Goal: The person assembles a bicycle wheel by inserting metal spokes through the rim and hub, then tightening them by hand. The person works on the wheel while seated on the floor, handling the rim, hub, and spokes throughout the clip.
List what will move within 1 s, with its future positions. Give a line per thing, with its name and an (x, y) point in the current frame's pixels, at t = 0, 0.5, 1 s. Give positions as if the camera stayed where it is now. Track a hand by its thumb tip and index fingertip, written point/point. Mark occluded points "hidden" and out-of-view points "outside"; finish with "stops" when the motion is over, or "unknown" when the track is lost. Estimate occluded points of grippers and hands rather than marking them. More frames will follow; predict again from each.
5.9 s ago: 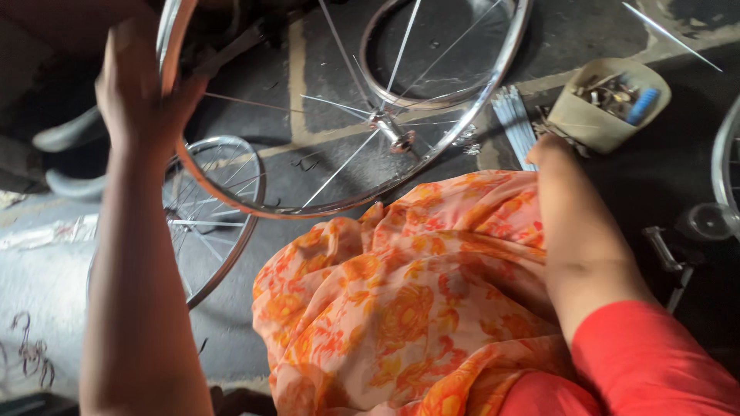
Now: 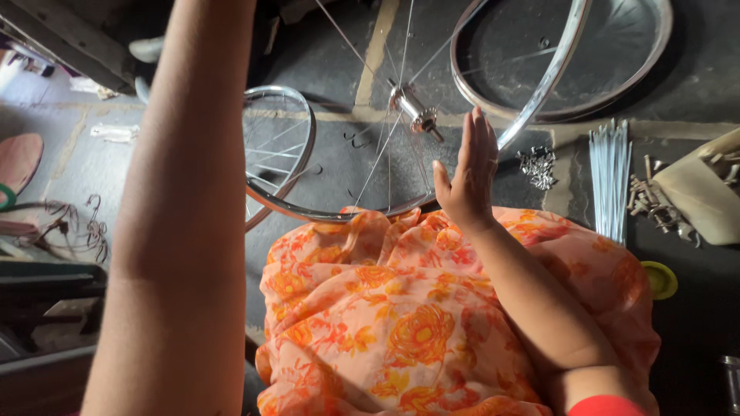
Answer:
right hand: (437, 164)/(472, 118) (435, 160)/(476, 128) (432, 169)/(445, 127)

